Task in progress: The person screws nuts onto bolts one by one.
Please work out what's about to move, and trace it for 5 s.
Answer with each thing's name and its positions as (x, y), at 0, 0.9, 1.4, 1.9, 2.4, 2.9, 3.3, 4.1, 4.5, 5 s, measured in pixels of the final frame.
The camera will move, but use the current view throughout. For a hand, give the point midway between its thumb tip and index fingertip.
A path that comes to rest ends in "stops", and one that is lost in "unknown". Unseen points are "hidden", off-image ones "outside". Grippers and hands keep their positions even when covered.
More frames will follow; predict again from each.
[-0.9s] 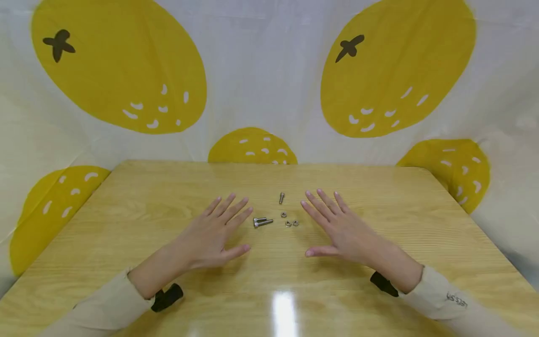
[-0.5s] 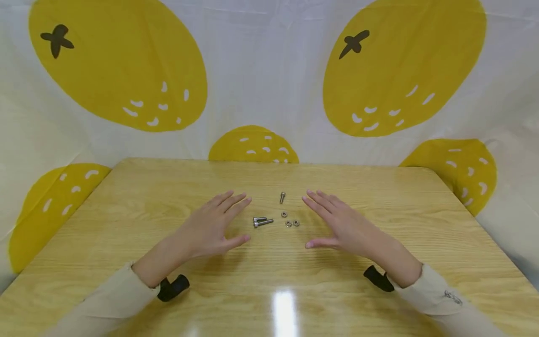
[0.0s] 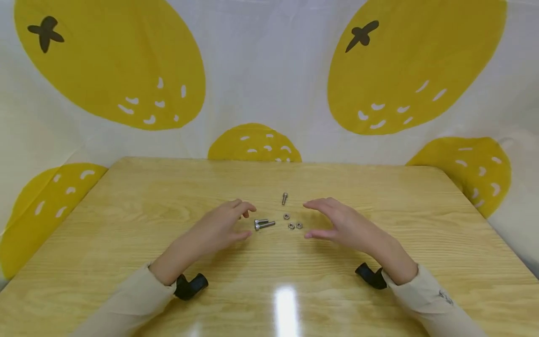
long silver bolt: (264, 226) (266, 225) (266, 222) (264, 212) (260, 212) (260, 213) (262, 214) (268, 217) (278, 217) (281, 217)
silver hex nut: (291, 227) (291, 227) (291, 227) (291, 227) hidden hidden hidden (298, 215) (301, 215) (295, 215)
short silver bolt: (262, 221) (263, 215) (267, 204) (277, 200) stops
left hand: (252, 225) (256, 231) (258, 229) (254, 219) (250, 217) (251, 218) (251, 220) (257, 223) (268, 223) (271, 223)
right hand: (304, 223) (303, 221) (303, 219) (292, 221) (288, 229) (289, 231) (287, 231) (296, 217) (300, 215) (295, 215)

